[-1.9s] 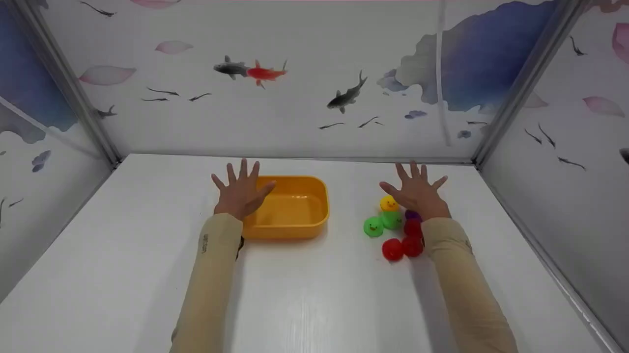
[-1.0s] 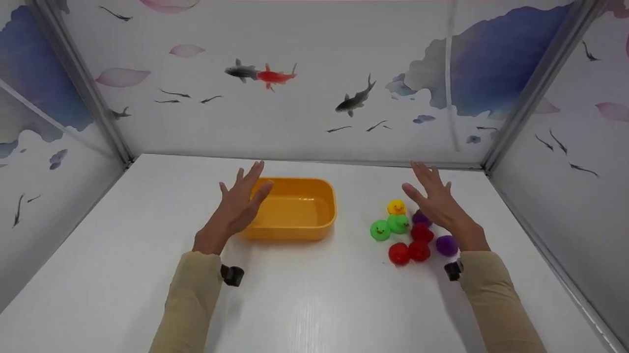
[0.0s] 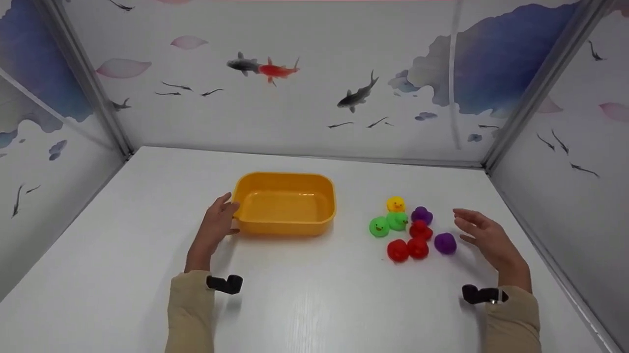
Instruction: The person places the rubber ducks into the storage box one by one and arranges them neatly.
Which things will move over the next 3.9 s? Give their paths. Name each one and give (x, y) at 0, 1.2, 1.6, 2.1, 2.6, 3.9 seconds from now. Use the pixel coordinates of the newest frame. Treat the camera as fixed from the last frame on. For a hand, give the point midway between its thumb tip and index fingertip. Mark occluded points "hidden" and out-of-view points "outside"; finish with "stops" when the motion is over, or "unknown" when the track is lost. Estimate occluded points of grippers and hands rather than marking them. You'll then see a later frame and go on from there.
purple rubber duck: (445, 243) (444, 243) (446, 235) (441, 222) (429, 209) (351, 176)
right hand: (458, 216) (444, 241) (446, 231) (442, 219) (432, 205) (354, 174)

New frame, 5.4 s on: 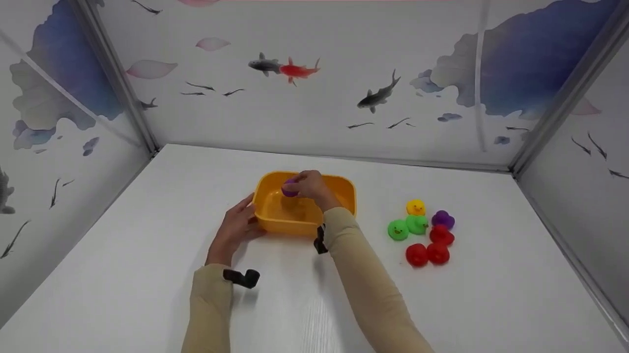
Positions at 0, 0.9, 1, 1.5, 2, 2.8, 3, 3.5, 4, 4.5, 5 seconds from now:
purple rubber duck: (290, 188) (280, 196) stops
right hand: (293, 186) (285, 192) (288, 189) (310, 184) (348, 192) (406, 192) (427, 190) (448, 208) (446, 222) (441, 228) (439, 231)

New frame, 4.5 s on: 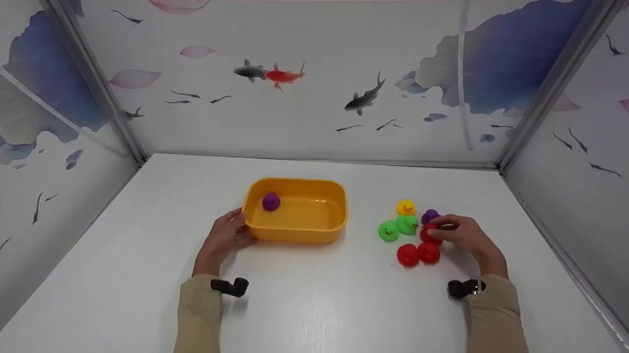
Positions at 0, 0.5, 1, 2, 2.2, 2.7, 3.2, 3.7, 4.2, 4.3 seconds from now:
red rubber duck: (430, 233) (431, 233) (432, 223) (420, 203) (413, 202) (393, 204) (378, 194) (353, 178) (328, 177) (321, 177)
right hand: (431, 227) (429, 230) (431, 220) (423, 200) (416, 198) (398, 200) (382, 192) (357, 177) (333, 176) (326, 176)

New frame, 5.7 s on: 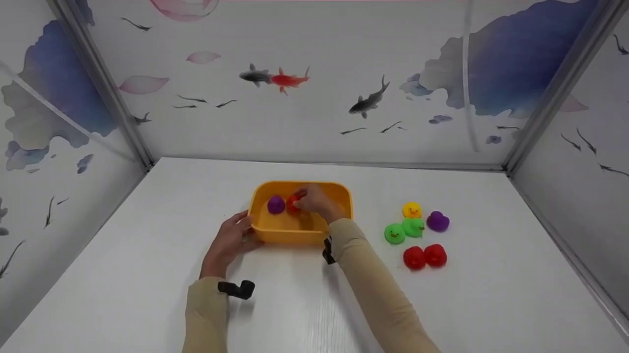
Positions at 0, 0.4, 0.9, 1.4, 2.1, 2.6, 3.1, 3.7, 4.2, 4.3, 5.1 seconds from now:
right hand: (299, 202) (299, 202) (310, 197) (332, 200) (376, 201) (411, 199) (426, 205) (425, 217) (423, 223) (423, 223) (417, 225)

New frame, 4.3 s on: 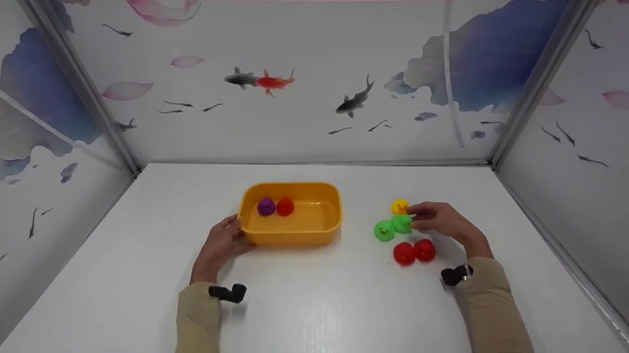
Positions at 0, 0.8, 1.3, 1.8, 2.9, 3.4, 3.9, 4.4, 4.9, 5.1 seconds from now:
green rubber duck: (402, 224) (401, 223) (402, 220) (397, 209) (344, 192) (325, 183) (311, 181) (302, 195) (303, 202) (302, 203)
right hand: (411, 219) (406, 222) (407, 216) (401, 209) (347, 191) (329, 183) (315, 180) (307, 194) (306, 201) (306, 201)

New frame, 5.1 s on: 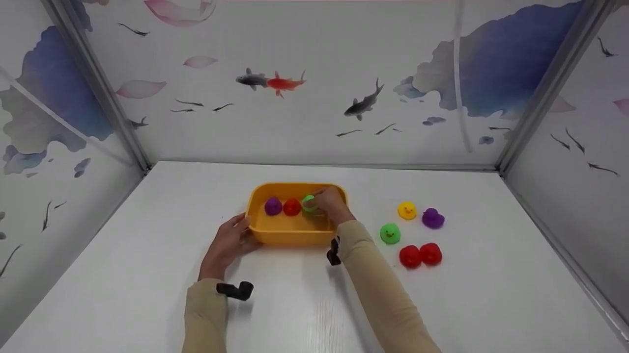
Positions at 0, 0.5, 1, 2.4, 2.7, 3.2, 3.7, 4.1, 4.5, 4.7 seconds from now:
right hand: (313, 202) (317, 199) (327, 194) (411, 183) (416, 190) (414, 202) stops

